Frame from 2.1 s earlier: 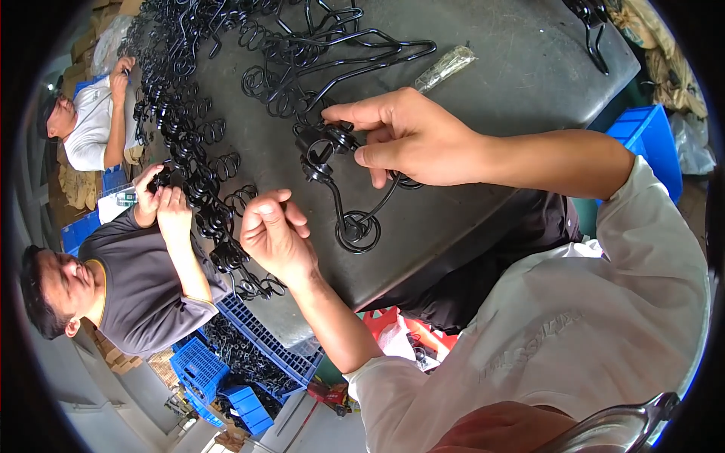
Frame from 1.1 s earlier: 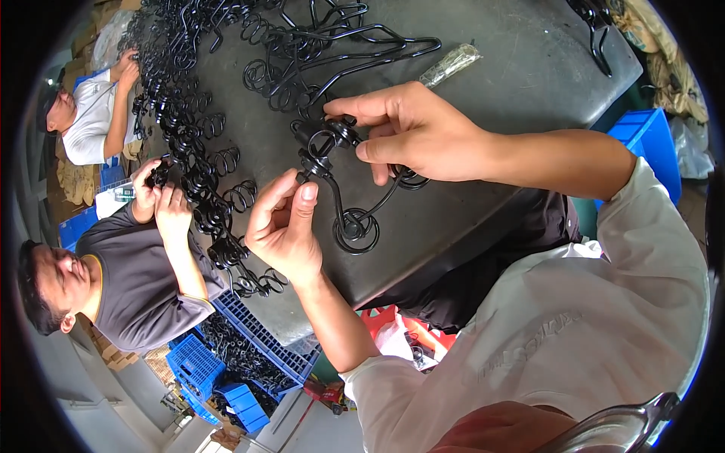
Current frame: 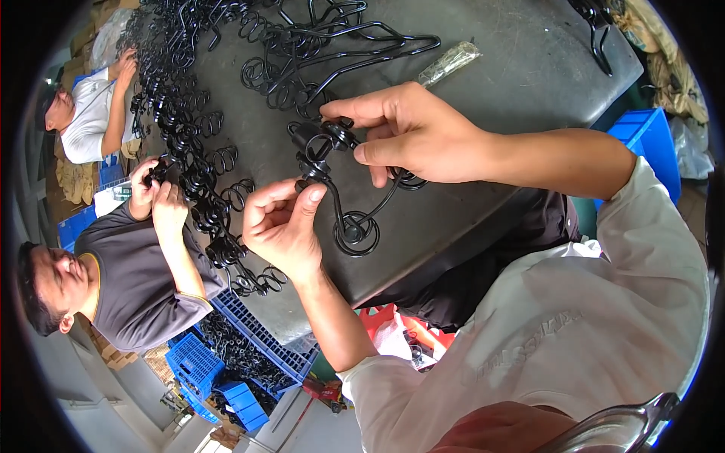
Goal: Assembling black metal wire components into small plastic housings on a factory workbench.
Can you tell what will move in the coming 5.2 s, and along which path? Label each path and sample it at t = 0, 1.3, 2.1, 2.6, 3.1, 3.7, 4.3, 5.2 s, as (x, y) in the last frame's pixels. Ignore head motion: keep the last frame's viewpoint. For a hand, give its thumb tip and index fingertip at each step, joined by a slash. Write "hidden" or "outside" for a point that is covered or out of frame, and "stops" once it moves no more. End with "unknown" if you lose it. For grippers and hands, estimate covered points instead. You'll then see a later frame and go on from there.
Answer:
black wire spring frame with clamp: (343, 176) (345, 169) (342, 170) (335, 171) (337, 171) (340, 168) (342, 208) (352, 198)
small black nut: (301, 185) (311, 175) (308, 182) (309, 184) (317, 195) (325, 193) (331, 234) (331, 224)
left hand: (319, 187)/(288, 185) (317, 186)/(295, 175) (290, 185)/(308, 187) (306, 190)/(309, 191) (325, 199)/(316, 198) (328, 193)/(314, 193) (265, 172)/(307, 160) (274, 159)/(316, 152)
right hand: (362, 154)/(329, 118) (362, 150)/(332, 109) (363, 154)/(330, 112) (363, 159)/(317, 109) (374, 161)/(321, 119) (377, 158)/(322, 109) (373, 199)/(313, 168) (351, 170)/(364, 165)

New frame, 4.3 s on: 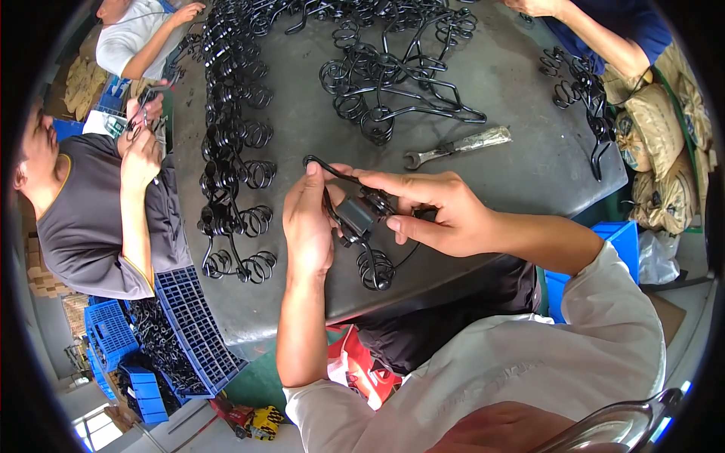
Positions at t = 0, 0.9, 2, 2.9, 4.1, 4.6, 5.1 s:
small black nut: (346, 241) (344, 234) (329, 217) hidden hidden hidden hidden
left hand: (305, 161)/(341, 170) (317, 154)/(350, 167) (319, 210)/(337, 227) (319, 210)/(335, 224) (327, 216)/(327, 217) (327, 213)/(334, 230) (327, 211)/(339, 231)
right hand: (397, 222)/(365, 173) (389, 190)/(397, 191) (364, 171)/(379, 178) (366, 173)/(380, 181) (364, 174)/(382, 190) (364, 175)/(386, 190) (365, 173)/(388, 189)

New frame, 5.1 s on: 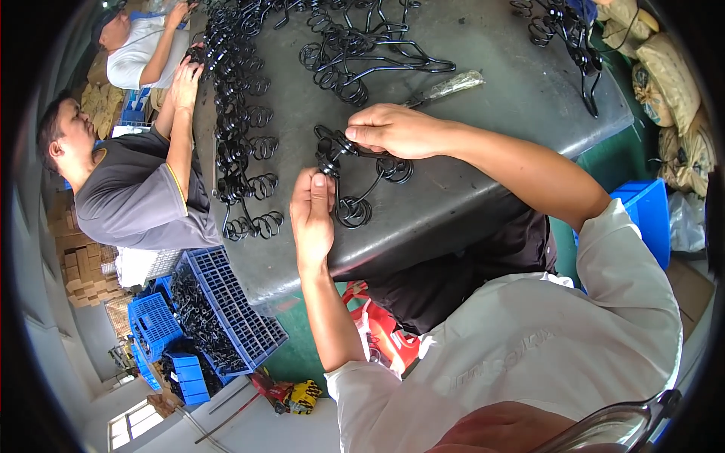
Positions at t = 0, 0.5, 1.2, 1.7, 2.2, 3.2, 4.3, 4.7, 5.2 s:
black wire spring frame with clamp: (350, 169) (348, 166) (342, 171) (292, 151) (319, 137) (357, 156) (334, 142) (347, 136) (347, 139)
open-end wrench with wrapped handle: (442, 89) (442, 89) (442, 89) (443, 103) (363, 86) (390, 108) (404, 96) (399, 75) (375, 84)
left hand: (317, 170)/(332, 187) (311, 146)/(340, 152) (309, 160)/(324, 157) (256, 151)/(268, 121) (270, 129)/(305, 103) (306, 123)/(356, 124) (282, 127)/(324, 118) (293, 121)/(335, 118) (288, 125)/(332, 120)
right hand: (346, 133)/(372, 145) (357, 164)/(378, 152) (361, 146)/(383, 137) (431, 110)/(423, 98) (353, 93)/(358, 96) (380, 122)/(380, 124) (372, 111)/(384, 111) (368, 102)/(361, 91) (375, 89)/(365, 84)

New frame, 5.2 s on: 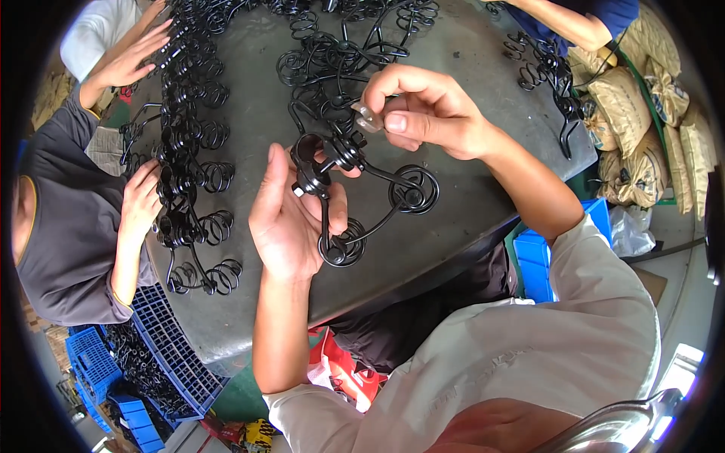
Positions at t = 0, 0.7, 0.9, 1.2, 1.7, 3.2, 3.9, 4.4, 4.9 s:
black wire spring frame with clamp: (341, 178) (352, 187) (359, 202) (362, 208) (334, 188) (350, 207) (290, 172) (340, 178) (328, 167)
open-end wrench with wrapped handle: (383, 113) (399, 132) (408, 144) (410, 150) (377, 151) (388, 155) (414, 135) (430, 133) (445, 131)
left hand: (264, 151)/(326, 152) (284, 153)/(342, 156) (300, 155)/(359, 163) (305, 161)/(363, 168) (261, 159)/(323, 153) (289, 164)/(343, 166) (219, 175)/(258, 144) (291, 190)/(312, 145) (281, 177)/(306, 130)
right hand: (390, 121)/(375, 112) (390, 152)/(378, 146) (399, 169)/(385, 157) (399, 177)/(402, 155) (367, 172)/(386, 160) (382, 179)/(394, 155) (403, 161)/(417, 135) (380, 164)/(373, 137) (382, 225)/(366, 187)

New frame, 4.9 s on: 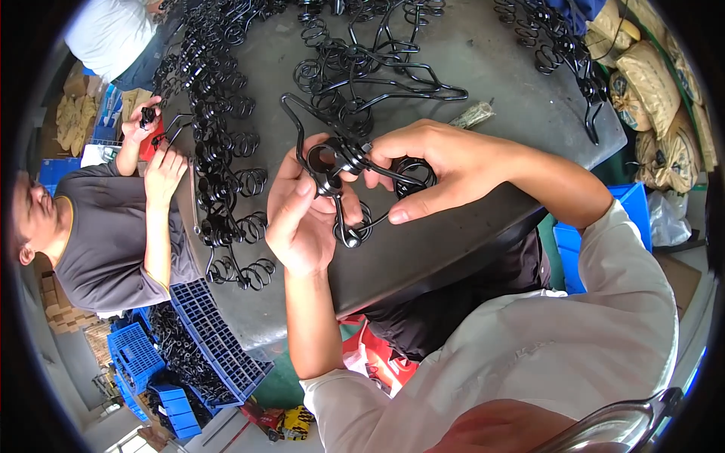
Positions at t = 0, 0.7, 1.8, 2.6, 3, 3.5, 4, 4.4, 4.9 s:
black wire spring frame with clamp: (346, 170) (333, 183) (334, 152) (332, 142) (318, 168) (307, 241) (193, 339) (218, 324) (222, 306)
left hand: (301, 184)/(324, 136) (256, 159)/(311, 152) (294, 179)/(302, 179) (303, 185)/(297, 162) (372, 197)/(303, 134) (355, 228)/(281, 221) (201, 334)/(175, 334) (230, 317)/(196, 309) (235, 302)/(205, 290)
right hand: (400, 221)/(384, 185) (378, 224)/(373, 196) (380, 207)/(372, 170) (376, 201)/(374, 165) (375, 199)/(367, 160) (404, 263)/(370, 193) (400, 252)/(360, 173) (396, 243)/(359, 171) (396, 244)/(355, 170)

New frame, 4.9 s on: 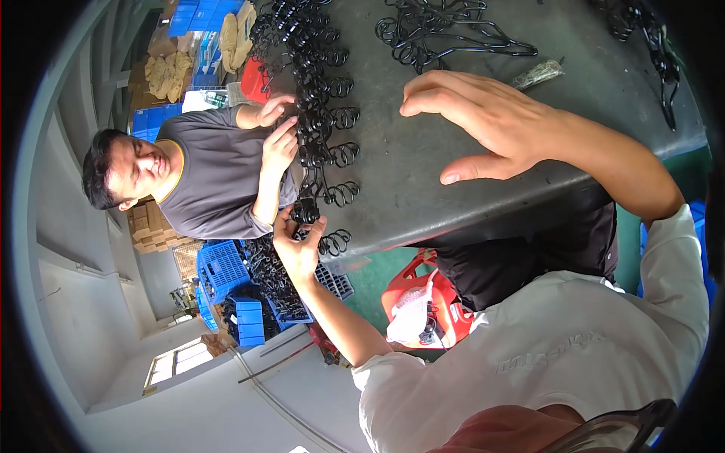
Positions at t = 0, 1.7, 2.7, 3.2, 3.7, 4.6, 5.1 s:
black wire spring frame with clamp: (308, 219) (316, 168) stops
left hand: (322, 218)/(297, 206) (197, 217)/(210, 192) (468, 78)/(397, 40) (475, 74)/(395, 39) (431, 62)/(397, 38) (449, 75)/(398, 34) (428, 59)/(405, 43)
right hand: (449, 178)/(413, 111) (436, 142)/(420, 95) (480, 67)/(468, 22) (485, 62)/(475, 23) (497, 66)/(481, 26) (511, 42)/(489, 12) (501, 31)/(479, 12)

